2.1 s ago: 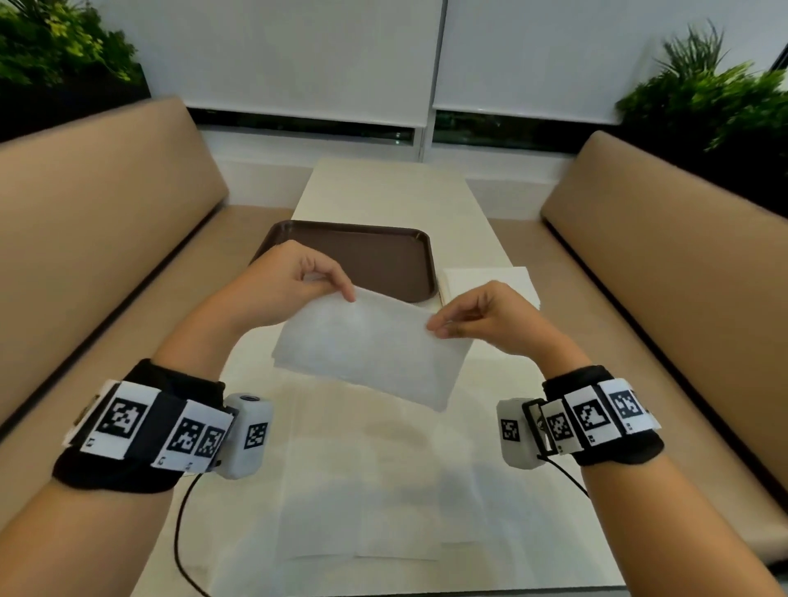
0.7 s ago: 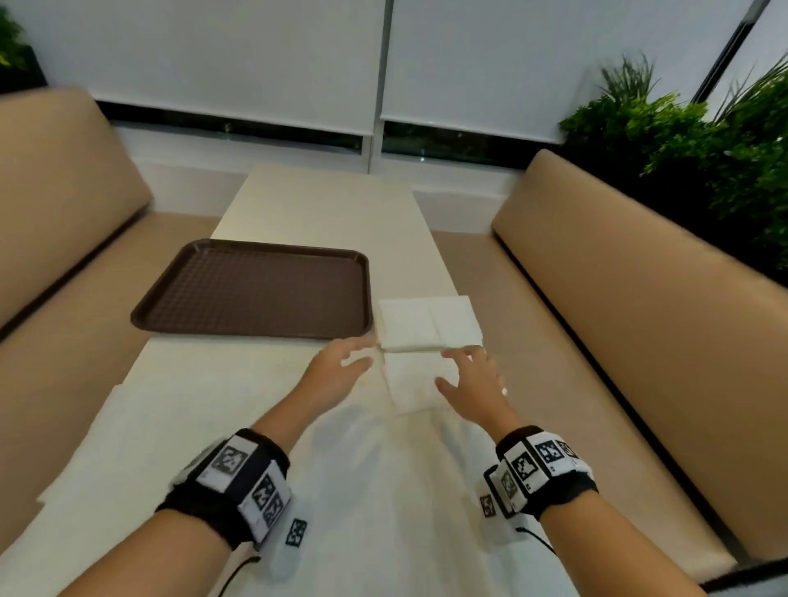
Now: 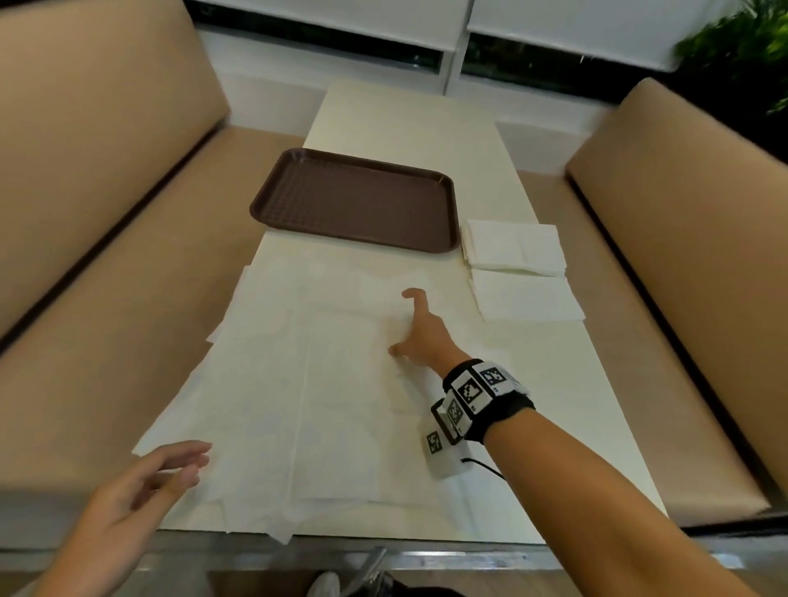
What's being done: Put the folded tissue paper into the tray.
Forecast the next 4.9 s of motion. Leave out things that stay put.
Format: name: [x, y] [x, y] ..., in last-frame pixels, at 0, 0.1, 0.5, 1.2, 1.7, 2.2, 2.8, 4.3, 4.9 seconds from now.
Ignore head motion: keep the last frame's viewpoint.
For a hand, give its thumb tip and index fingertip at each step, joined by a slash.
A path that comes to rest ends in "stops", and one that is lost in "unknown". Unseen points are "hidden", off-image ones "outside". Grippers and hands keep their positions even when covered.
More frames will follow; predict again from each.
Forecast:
white tissue paper: [363, 322] [363, 322] [359, 296] [357, 319] [368, 284] [429, 270] [448, 266] [538, 288] [535, 296]
left hand: [191, 485]/[214, 454] [183, 483]/[204, 453] [232, 395]/[237, 380] [218, 434]/[226, 417] [220, 443]/[220, 420] [364, 255]/[331, 188] [395, 200]/[397, 199] [500, 292]/[502, 301] [375, 306]/[388, 303]
right hand: [392, 350]/[404, 302] [396, 343]/[389, 310] [408, 300]/[401, 294] [385, 339]/[395, 311] [395, 271]/[398, 248] [491, 236]/[516, 173] [515, 243]/[515, 239] [574, 301]/[570, 291] [451, 321]/[448, 306]

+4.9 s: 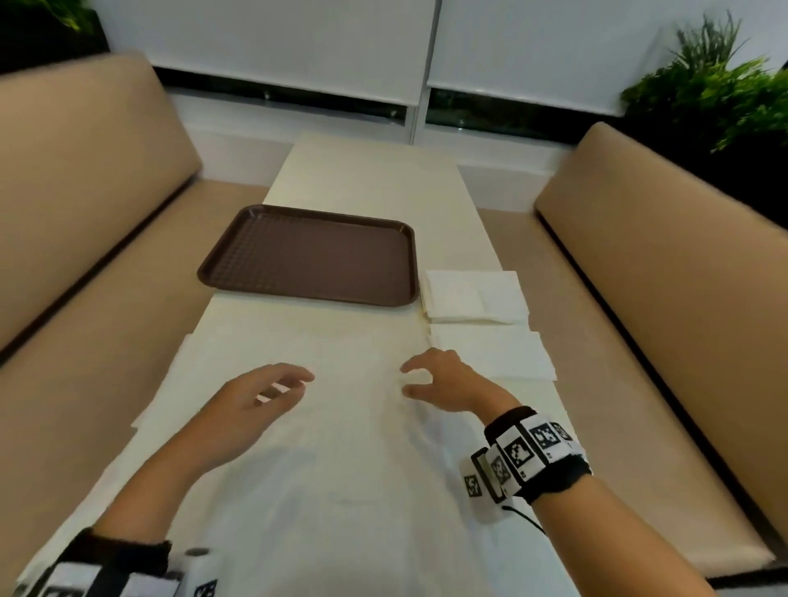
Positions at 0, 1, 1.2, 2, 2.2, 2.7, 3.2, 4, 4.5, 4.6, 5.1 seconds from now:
white tissue paper: hidden [300, 437] [300, 437] [252, 406] [271, 356] [369, 367] [373, 396] [471, 360] [486, 352] [487, 351] [498, 352]
left hand: [303, 386]/[319, 381] outside/[64, 581] outside/[66, 593] [72, 537]/[48, 471] [185, 429]/[114, 313] [315, 334]/[299, 283] [354, 319]/[385, 318] [420, 357]/[430, 339] [439, 352]/[448, 338] [445, 354]/[451, 344] [296, 388]/[314, 387]
right hand: [400, 388]/[399, 369] [304, 468]/[314, 418] [305, 469]/[315, 435] [246, 349]/[247, 346] [312, 265]/[285, 238] [424, 290]/[413, 268] [397, 305]/[456, 244] [524, 367]/[518, 346] [537, 365]/[529, 361] [538, 369]/[527, 365] [416, 346]/[407, 334]

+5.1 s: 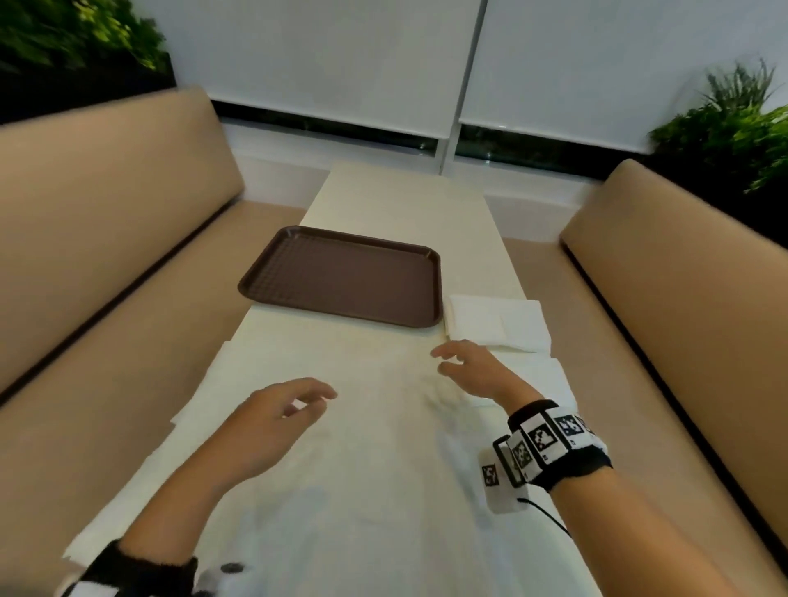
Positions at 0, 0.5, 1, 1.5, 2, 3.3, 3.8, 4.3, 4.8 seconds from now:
white tissue paper: hidden [310, 464] [266, 450] [382, 374] [424, 387] [516, 375] [504, 402] stops
left hand: [328, 396]/[343, 396] outside [94, 537]/[128, 491] [331, 374]/[338, 325] [359, 281]/[428, 323] [464, 375]/[460, 365] [349, 380]/[366, 374] [122, 572]/[152, 554] [112, 555]/[163, 505]
right hand: [439, 367]/[430, 355] [293, 461]/[330, 418] [290, 394]/[285, 391] [465, 297]/[452, 274] [478, 288]/[457, 278] [551, 403]/[548, 390] [419, 416]/[417, 395] [345, 485]/[358, 441] [348, 464]/[356, 452]

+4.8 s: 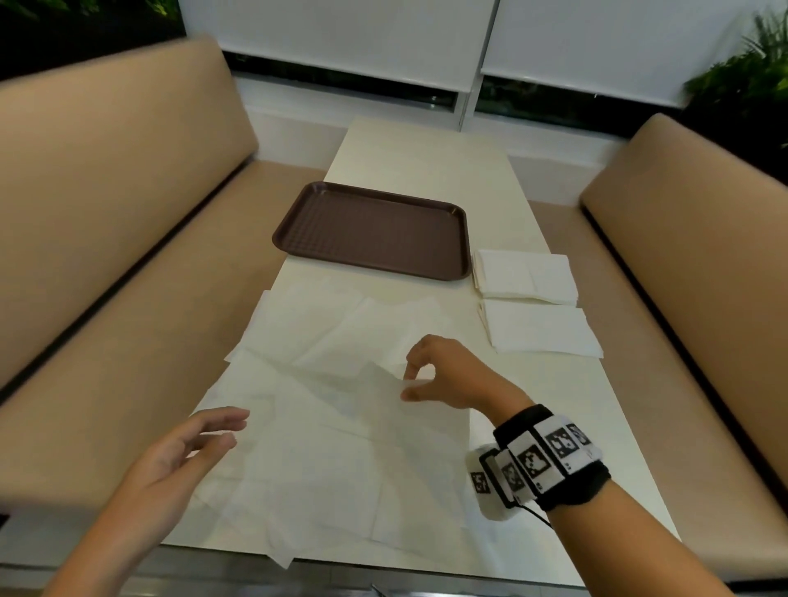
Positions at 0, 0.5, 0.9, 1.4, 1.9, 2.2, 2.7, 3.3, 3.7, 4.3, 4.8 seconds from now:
white tissue paper: [416, 425] [476, 246] [472, 274] [458, 318] [455, 331] [486, 350] [544, 328] [541, 323] [547, 326] stops
left hand: [223, 446]/[251, 414] [389, 296]/[379, 249] [431, 241]/[445, 247] [459, 285]/[455, 256] [448, 279]/[455, 285] [428, 331]/[436, 322] [495, 321]/[508, 306] [514, 323]/[506, 312] [373, 392]/[388, 386] [109, 576]/[138, 545] [149, 520]/[163, 479]
right hand: [401, 393]/[406, 384] [538, 218]/[516, 199] [498, 262]/[488, 264] [484, 240]/[508, 201] [472, 252]/[480, 264] [523, 287]/[519, 298] [593, 331]/[582, 322] [581, 336]/[574, 324] [411, 307]/[413, 298] [331, 320]/[342, 299] [337, 279]/[353, 278]

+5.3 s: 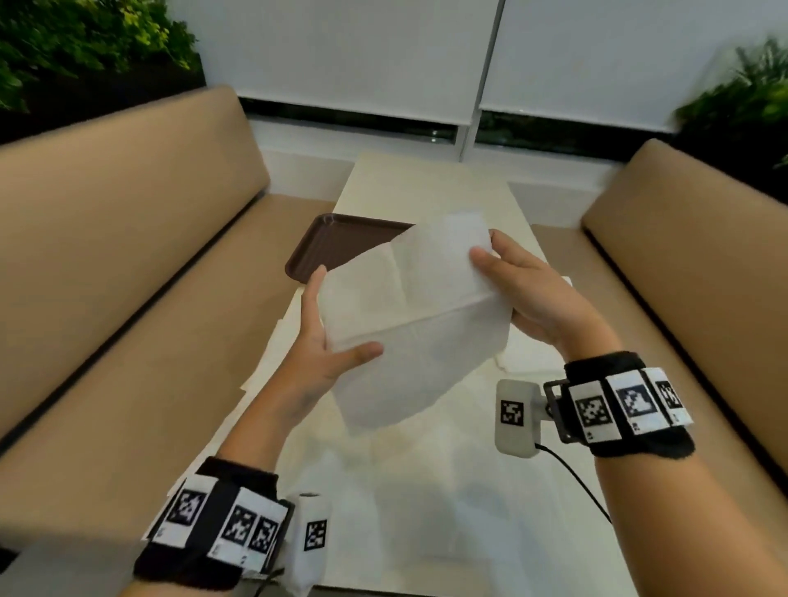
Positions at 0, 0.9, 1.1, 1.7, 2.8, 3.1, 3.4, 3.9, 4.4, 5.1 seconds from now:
white tissue paper: [412, 318] [468, 362] [481, 361] [535, 340] [549, 348] [549, 348] [549, 348] [549, 348] hidden hidden
white tissue paper: hidden hidden hidden hidden [410, 392] [410, 392] [412, 399] [415, 391] [440, 342] [507, 355]
left hand: [390, 353]/[325, 264] [446, 310]/[444, 308] [479, 306]/[478, 306] [486, 328]/[499, 322] [334, 365]/[340, 354] [230, 447]/[242, 433] [182, 464]/[207, 450] [233, 436]/[241, 417] [379, 388]/[304, 292] [412, 270]/[503, 338]
right hand: [471, 249]/[454, 241] [533, 341]/[526, 334] [484, 335]/[472, 343] [588, 339]/[583, 330] [419, 402]/[431, 370] [405, 408]/[422, 377] [420, 412]/[433, 387] [441, 387]/[440, 385] [491, 285]/[490, 286] [554, 308]/[549, 297]

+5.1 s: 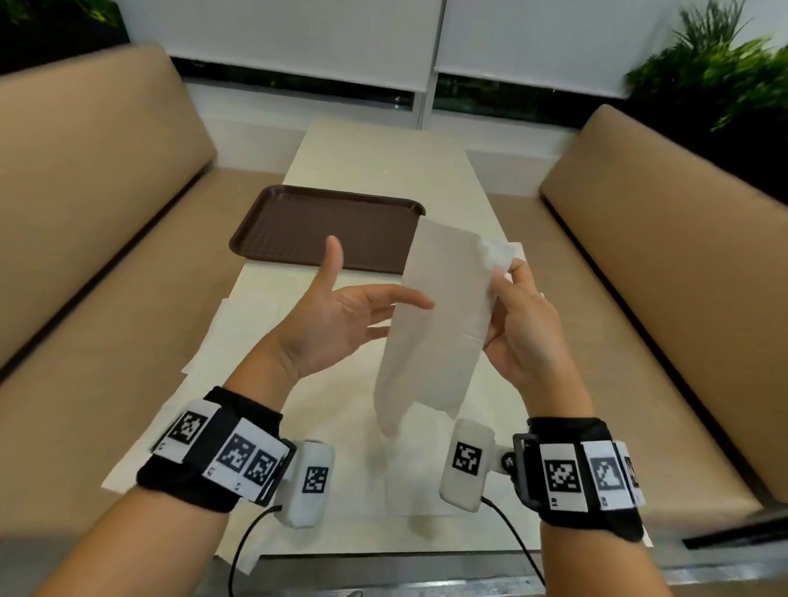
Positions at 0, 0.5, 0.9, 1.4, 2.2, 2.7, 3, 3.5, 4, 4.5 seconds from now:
white tissue paper: [437, 318] [456, 336] [504, 307] [506, 299] [438, 295] stops
white tissue paper: hidden hidden hidden hidden [391, 411] [378, 408] [367, 401] [282, 298] [377, 269] [387, 298]
left hand: [334, 234]/[433, 301] [419, 347]/[442, 334] [450, 308]/[459, 292] [459, 314]/[459, 308] [226, 421]/[240, 409] [176, 441]/[199, 425] [186, 437]/[197, 422] [242, 378]/[191, 290] [321, 274]/[319, 255] [333, 285]/[319, 233]
right hand: [486, 269]/[481, 258] [507, 296]/[522, 272] [555, 328]/[545, 307] [540, 331]/[529, 326] [396, 431]/[411, 391] [379, 415]/[342, 364] [357, 381]/[337, 364] [333, 277]/[324, 257] [435, 279]/[470, 237] [451, 293]/[452, 270]

